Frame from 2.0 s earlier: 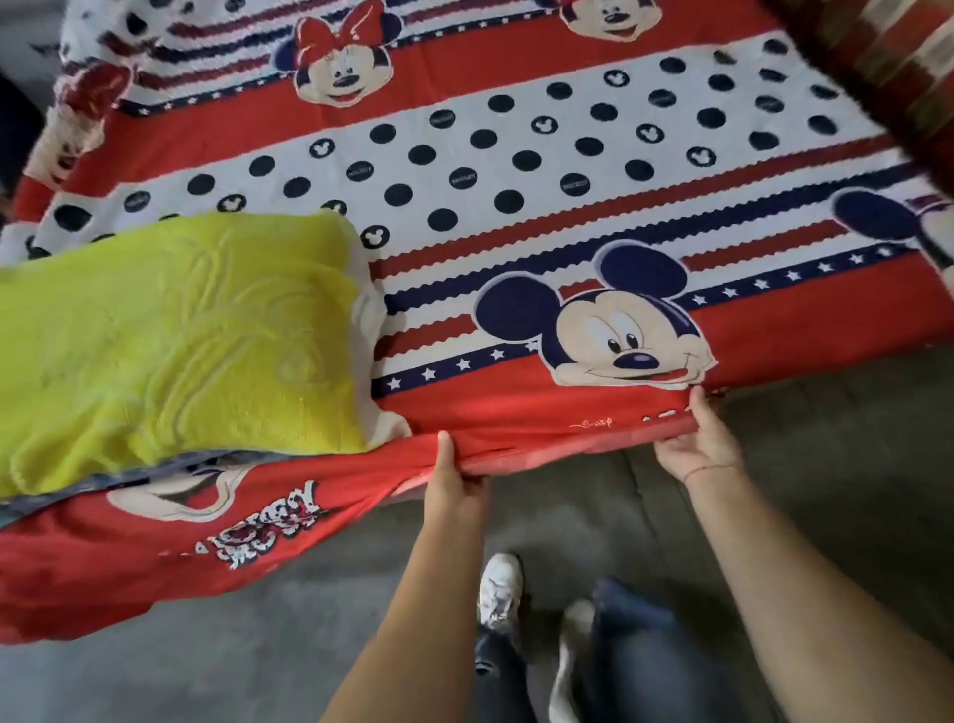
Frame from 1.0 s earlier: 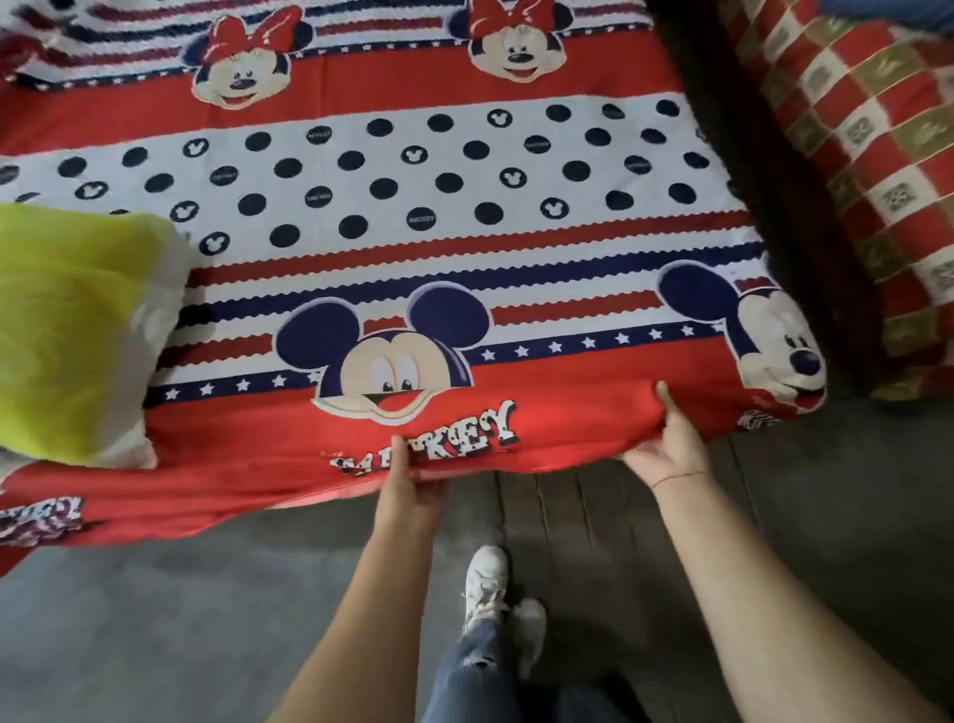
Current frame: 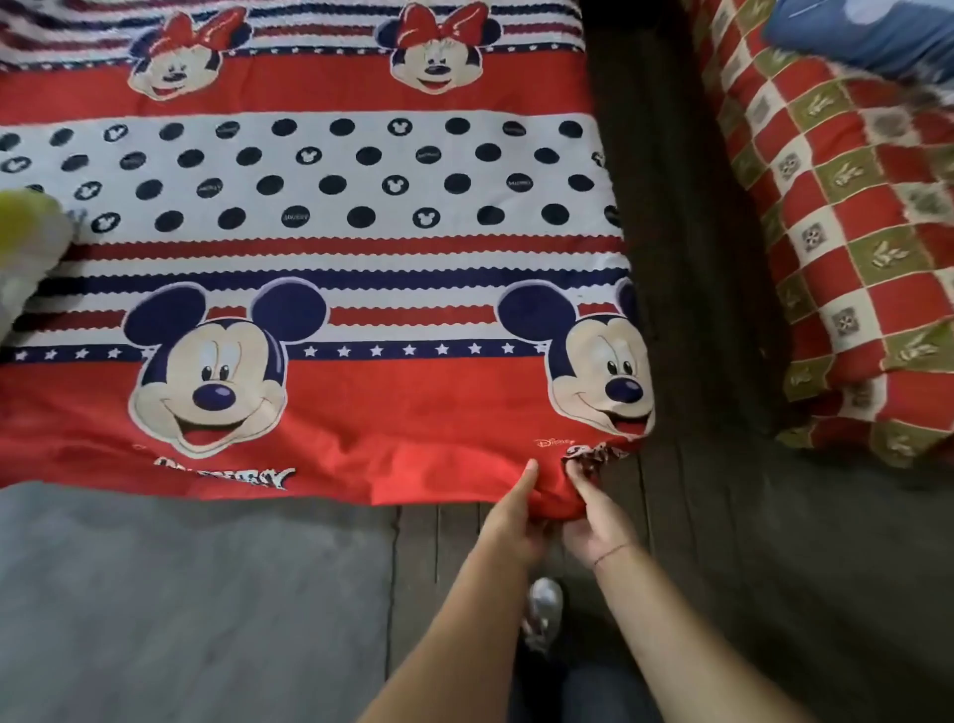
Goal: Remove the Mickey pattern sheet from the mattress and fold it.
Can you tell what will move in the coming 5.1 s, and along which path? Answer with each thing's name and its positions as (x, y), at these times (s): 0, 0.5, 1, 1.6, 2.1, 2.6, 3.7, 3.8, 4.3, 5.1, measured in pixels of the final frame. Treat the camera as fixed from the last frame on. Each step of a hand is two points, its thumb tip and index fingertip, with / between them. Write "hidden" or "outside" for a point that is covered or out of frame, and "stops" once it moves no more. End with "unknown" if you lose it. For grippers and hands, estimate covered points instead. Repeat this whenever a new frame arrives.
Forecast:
Mickey Mouse pattern bed sheet: (320, 224) (372, 201) (464, 244) (490, 241) (571, 227) (554, 165) (543, 106) (542, 98) (526, 74) (513, 38)
left hand: (537, 459)/(551, 468) (525, 460)/(534, 459) (649, 430)/(655, 433) (705, 425)/(676, 424) (698, 483)/(701, 487) (706, 293)/(723, 293) (683, 192)/(684, 196) (681, 189)/(683, 189) (669, 236)/(673, 234) (634, 115)/(631, 128)
right hand: (565, 460)/(546, 461) (677, 410)/(639, 417) (704, 405)/(675, 404) (680, 360)/(661, 390) (687, 304)/(681, 311) (694, 303)/(680, 306) (666, 194)/(657, 208) (669, 182)/(652, 201) (625, 75)/(602, 104) (622, 28)/(597, 67)

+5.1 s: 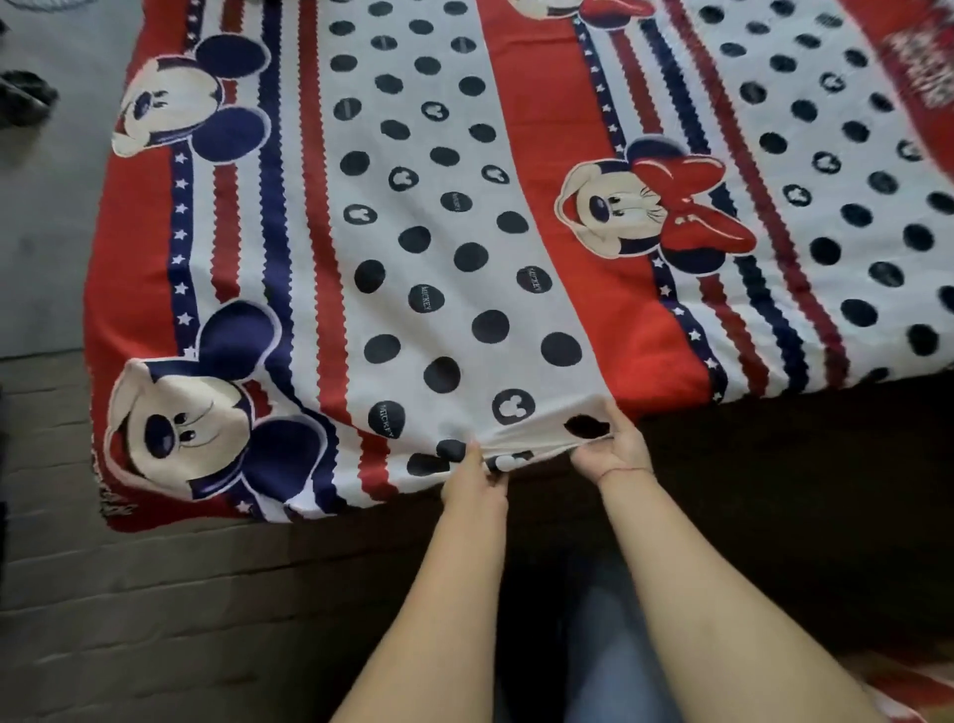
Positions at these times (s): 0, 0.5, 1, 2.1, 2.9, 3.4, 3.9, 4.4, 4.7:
Mickey Mouse pattern bed sheet: (507, 231) (618, 220) (676, 201) (905, 160) outside outside outside outside outside
left hand: (487, 438)/(482, 442) (526, 428)/(540, 444) (734, 386)/(722, 390) outside (931, 340)/(940, 349) outside outside outside outside
right hand: (593, 386)/(584, 383) (791, 361)/(772, 359) (783, 366)/(758, 363) outside outside outside outside outside outside

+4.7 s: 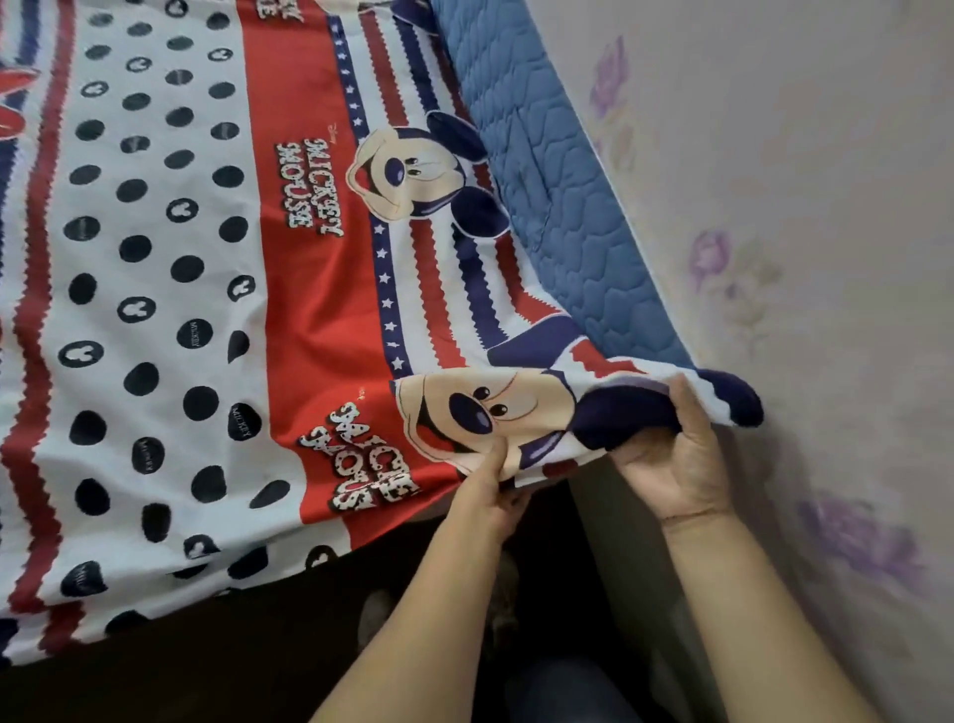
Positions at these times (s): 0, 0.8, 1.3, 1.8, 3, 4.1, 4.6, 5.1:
Mickey Mouse pattern bed sheet: (261, 306) (91, 320) outside outside outside outside outside outside
left hand: (512, 432)/(524, 445) (560, 424)/(523, 386) (407, 411)/(409, 376) (115, 505)/(100, 495) outside outside outside outside
right hand: (662, 367)/(631, 355) (580, 390)/(556, 382) (425, 373)/(417, 384) (275, 331)/(275, 346) outside outside outside outside

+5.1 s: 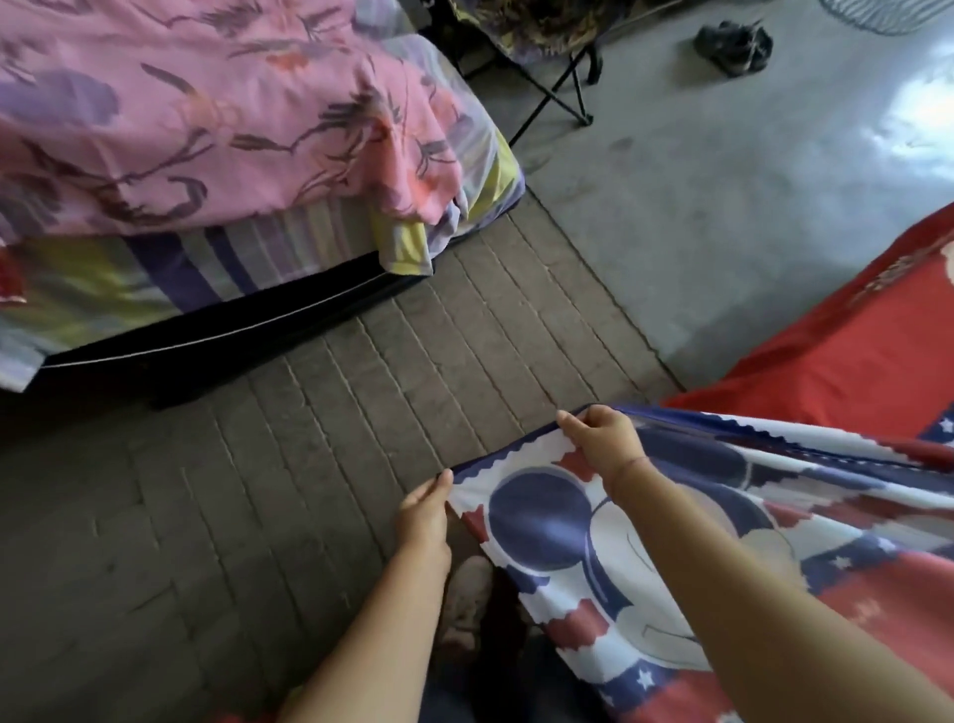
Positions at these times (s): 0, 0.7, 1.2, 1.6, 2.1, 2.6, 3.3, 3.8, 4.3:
Mickey Mouse pattern bed sheet: (760, 514) outside outside outside outside outside outside outside outside
left hand: (455, 476)/(448, 478) (617, 435)/(606, 433) (869, 394)/(871, 400) (905, 260)/(896, 272) outside outside outside outside outside
right hand: (556, 413)/(574, 436) (801, 491)/(784, 497) outside outside outside outside outside outside outside

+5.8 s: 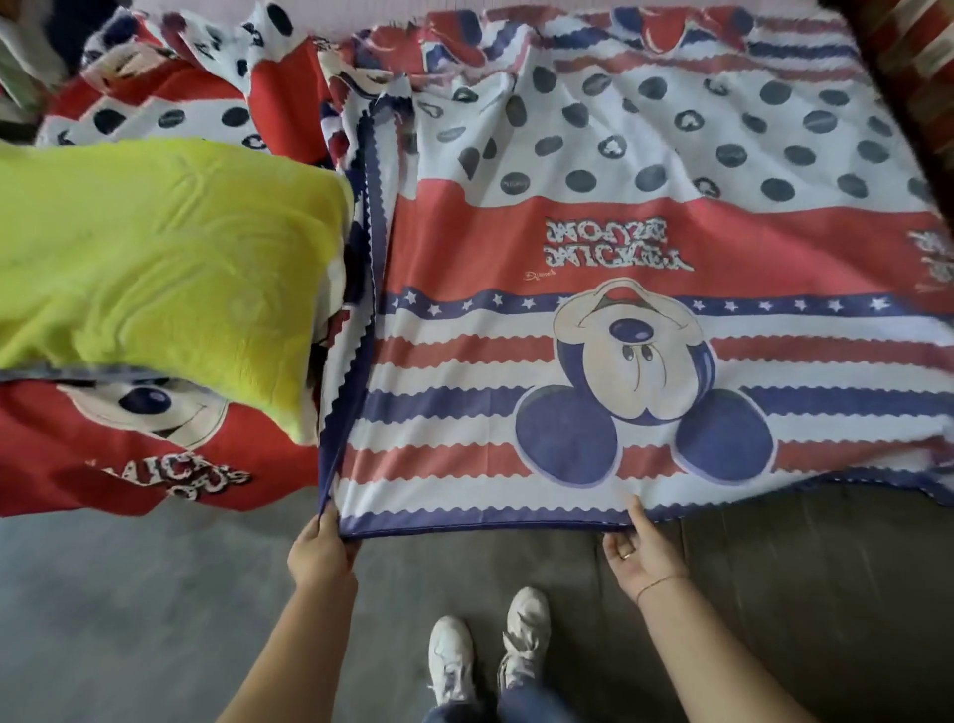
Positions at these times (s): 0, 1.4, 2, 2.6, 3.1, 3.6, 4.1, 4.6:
Mickey Mouse pattern bed sheet: (581, 268) (576, 244) stops
left hand: (337, 503)/(339, 501) (587, 377)/(600, 409) outside outside outside outside outside/(869, 4) (859, 10)/(863, 14)
right hand: (625, 492)/(616, 499) (897, 514)/(854, 505) outside outside outside outside outside/(880, 6) outside

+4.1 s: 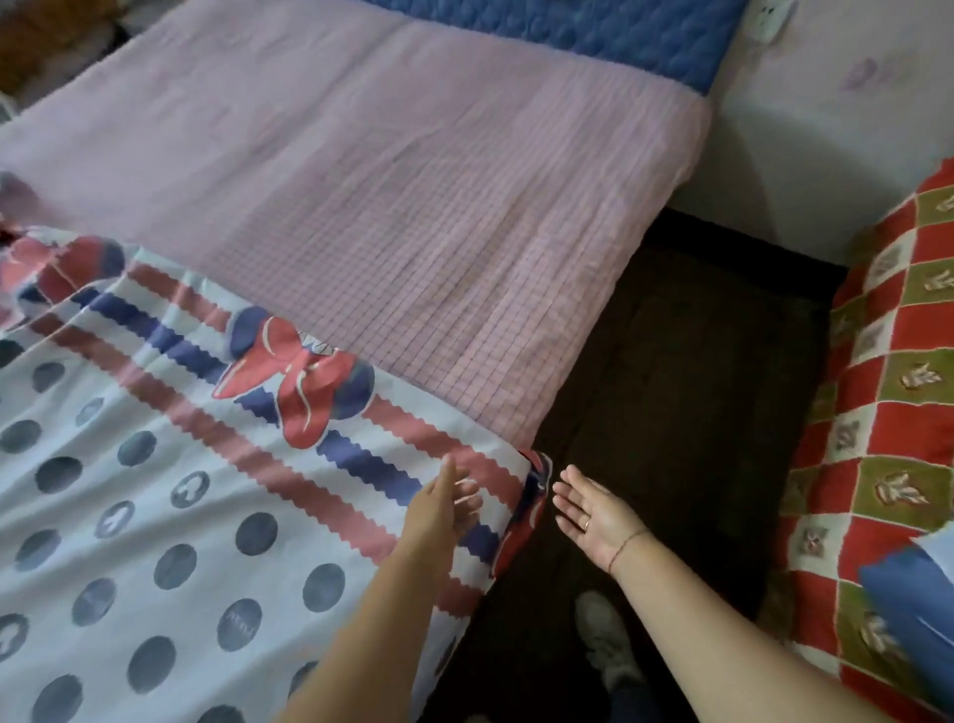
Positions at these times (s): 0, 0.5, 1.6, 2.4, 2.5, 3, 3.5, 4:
Mickey Mouse pattern bed sheet: (209, 499) (209, 499) (180, 569) (133, 576) (93, 614) outside outside outside
left hand: (451, 456)/(473, 476) (460, 473)/(492, 476) (478, 476)/(493, 424) outside outside outside outside outside
right hand: (564, 468)/(555, 470) (468, 404)/(470, 404) (396, 423)/(415, 440) (304, 463)/(307, 481) (255, 501)/(259, 502) outside outside outside

